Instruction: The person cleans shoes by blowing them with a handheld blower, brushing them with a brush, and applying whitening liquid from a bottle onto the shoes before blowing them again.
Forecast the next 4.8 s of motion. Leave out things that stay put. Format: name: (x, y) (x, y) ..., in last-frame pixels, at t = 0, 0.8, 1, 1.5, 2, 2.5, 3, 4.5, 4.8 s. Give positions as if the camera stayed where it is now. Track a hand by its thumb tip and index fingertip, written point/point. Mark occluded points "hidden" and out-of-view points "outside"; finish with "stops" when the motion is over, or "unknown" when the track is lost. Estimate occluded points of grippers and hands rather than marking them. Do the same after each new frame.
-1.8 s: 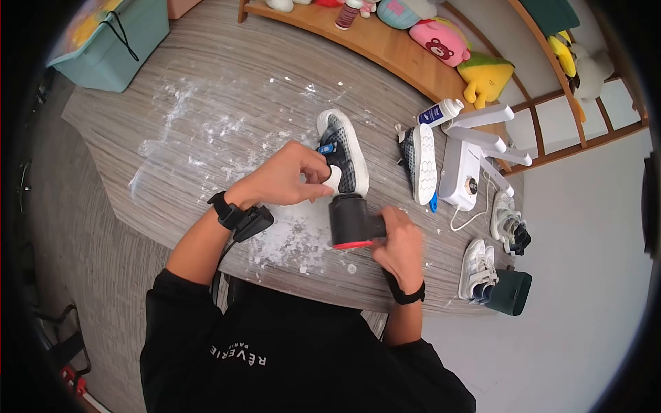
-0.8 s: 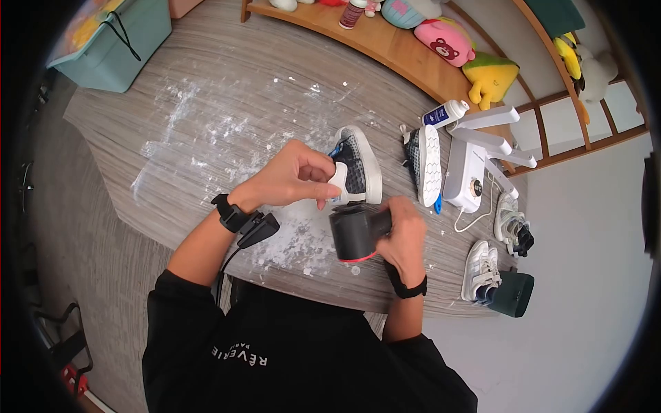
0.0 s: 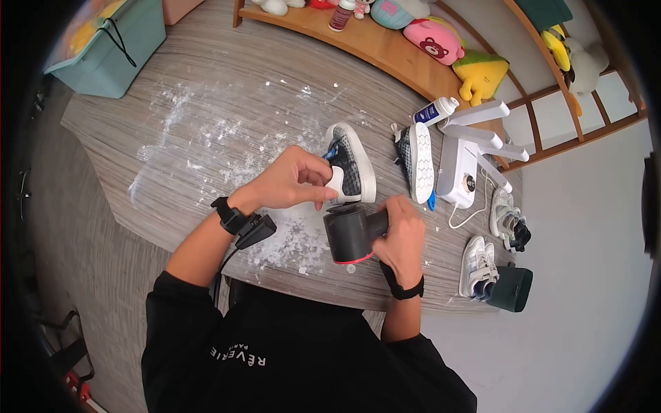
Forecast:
black and red handheld blower: (349, 234) (378, 220) (370, 212) (384, 160) (379, 160) (378, 168) (377, 121) (446, 234) (453, 240)
black and white child's sneaker: (349, 165) (341, 162) (340, 159) (342, 167) (342, 173) (342, 166) (345, 166) (359, 151) (359, 151)
left hand: (332, 196)/(331, 194) (324, 209)/(320, 202) (322, 211)/(319, 203) (319, 210)/(315, 204) (318, 211)/(316, 203) (317, 210)/(314, 204) (319, 212)/(318, 204) (306, 145)/(314, 146) (308, 146)/(316, 147)
right hand: (382, 227)/(387, 211) (396, 233)/(403, 219) (370, 242)/(388, 226) (376, 195)/(392, 187) (375, 193)/(391, 189) (374, 202)/(391, 199) (371, 157)/(391, 160) (444, 257)/(454, 254) (453, 262)/(465, 253)

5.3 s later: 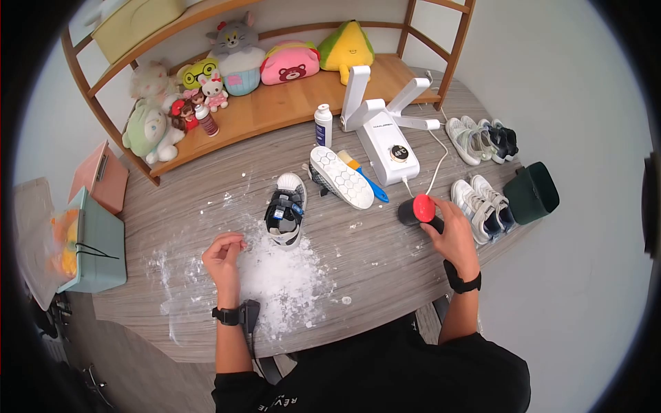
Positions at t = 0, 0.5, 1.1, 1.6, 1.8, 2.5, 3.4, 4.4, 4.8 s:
black and white child's sneaker: (286, 210) (286, 210) (286, 210) (286, 210) (286, 210) (286, 210) (286, 210) (284, 223) (286, 225)
black and white child's sneaker: (340, 178) (340, 178) (345, 168) (263, 180) (245, 197) (234, 203) stops
blue-handled brush: (362, 177) (362, 177) (362, 177) (356, 177) (354, 177) (346, 177) (340, 184) (350, 206) (340, 212)
left hand: (237, 241)/(240, 239) (240, 242)/(243, 240) (241, 243)/(244, 240) (222, 239)/(212, 222) (229, 239)/(221, 223) (247, 242)/(234, 223) (276, 247)/(264, 232) (283, 240)/(266, 230) (282, 242)/(265, 231)
right hand: (426, 227)/(433, 199) (369, 219)/(375, 176) (367, 178)/(377, 171) (277, 164)/(282, 156) (264, 170)/(262, 155) (352, 196)/(355, 180) (351, 209)/(345, 194) (366, 186)/(349, 191) (347, 207)/(340, 208)

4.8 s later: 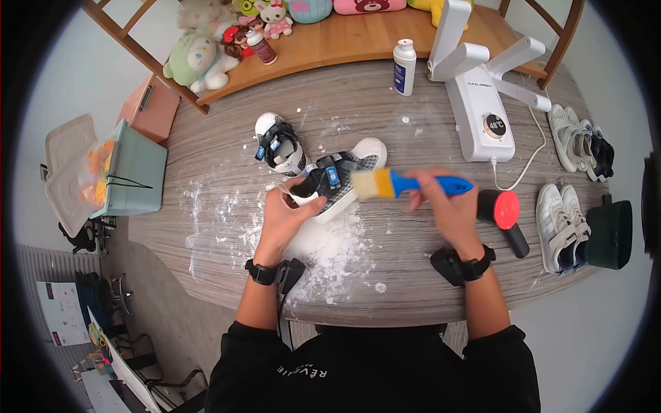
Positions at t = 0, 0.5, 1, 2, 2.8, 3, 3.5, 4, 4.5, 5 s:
black and white child's sneaker: (336, 179) (337, 178) (353, 179) (353, 208) (350, 185) (348, 186) (354, 199) (347, 176) stops
blue-handled brush: (403, 184) (398, 183) (436, 163) (401, 192) (446, 176) (426, 184) (404, 190) (450, 165) (408, 188) (401, 193)
left hand: (323, 201)/(308, 182) (326, 201)/(309, 174) (326, 212)/(325, 178) (324, 229)/(361, 219) (311, 214)/(339, 194) (312, 214)/(342, 193) (314, 219)/(336, 198) (317, 210)/(318, 188) (321, 211)/(317, 185) (318, 215)/(325, 190)
right hand: (414, 180)/(404, 179) (412, 192)/(405, 181) (443, 157)/(434, 156) (422, 196)/(407, 192) (458, 173)/(452, 169) (441, 185)/(434, 182) (431, 188)/(413, 188) (463, 163)/(449, 162) (432, 186)/(417, 183) (424, 193)/(408, 188)

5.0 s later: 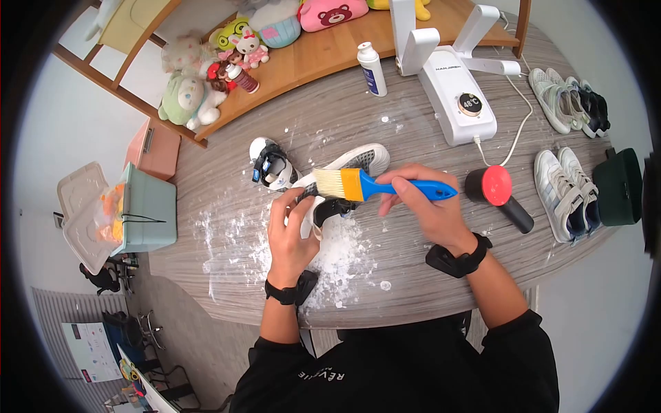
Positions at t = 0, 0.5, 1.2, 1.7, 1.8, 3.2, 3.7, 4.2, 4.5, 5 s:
blue-handled brush: (374, 187) (389, 169) (386, 166) (383, 171) (400, 152) (412, 146) (393, 165) (367, 193) (363, 210) (391, 159)
left hand: (312, 223)/(311, 198) (316, 217)/(305, 194) (319, 212)/(297, 195) (320, 215)/(302, 195) (319, 214)/(300, 195) (321, 214)/(300, 195) (322, 212)/(302, 194) (321, 205)/(308, 194) stops
right hand: (395, 182)/(381, 181) (410, 158)/(395, 159) (407, 158)/(394, 156) (397, 166)/(386, 165) (411, 153)/(399, 149) (422, 143)/(412, 143) (407, 159)/(398, 158) (379, 202)/(373, 193) (377, 209)/(370, 203) (401, 172)/(396, 161)

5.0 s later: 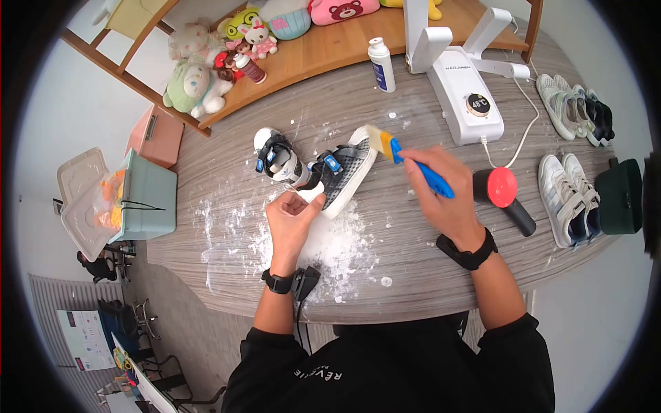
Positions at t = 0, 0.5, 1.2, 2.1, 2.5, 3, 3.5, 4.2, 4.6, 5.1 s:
black and white child's sneaker: (343, 171) (339, 168) (338, 165) (322, 158) (331, 171) (330, 168) (330, 160) (334, 163) (325, 159) (320, 160)
blue-handled brush: (400, 154) (375, 194) (378, 188) (379, 182) (377, 174) (385, 188) (365, 218) (387, 167) (374, 194) (376, 191)
left hand: (320, 198)/(311, 189) (316, 193)/(313, 198) (323, 194)/(311, 181) (322, 198)/(322, 188) (332, 204)/(336, 194) (338, 209)/(340, 188) (336, 214)/(335, 182) (330, 215)/(323, 183) (328, 211)/(319, 178) (326, 209)/(318, 178)
right hand: (409, 167)/(405, 156) (388, 200)/(381, 193) (390, 192)/(386, 186) (393, 190)/(385, 182) (390, 186)/(384, 176) (396, 197)/(391, 195) (380, 231)/(376, 229) (397, 187)/(397, 174) (382, 219)/(376, 207) (386, 210)/(383, 197)

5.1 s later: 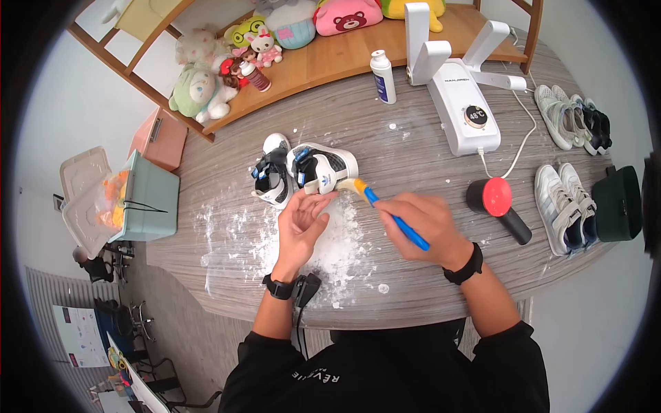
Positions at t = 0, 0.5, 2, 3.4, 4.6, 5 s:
black and white child's sneaker: (321, 168) (338, 174) (319, 180) (331, 170) (331, 175) (338, 169)
blue-handled brush: (375, 199) (380, 188) (382, 179) (359, 206) (410, 164) (374, 199)
left hand: (326, 216)/(319, 186) (332, 220)/(325, 197) (297, 212)/(312, 197) (303, 201)/(315, 201) (298, 201)/(312, 197) (309, 203)/(324, 200)
right hand: (384, 218)/(381, 205) (390, 205)/(387, 196) (397, 199)/(391, 185) (374, 219)/(369, 209) (413, 171)/(411, 164) (393, 203)/(383, 194)

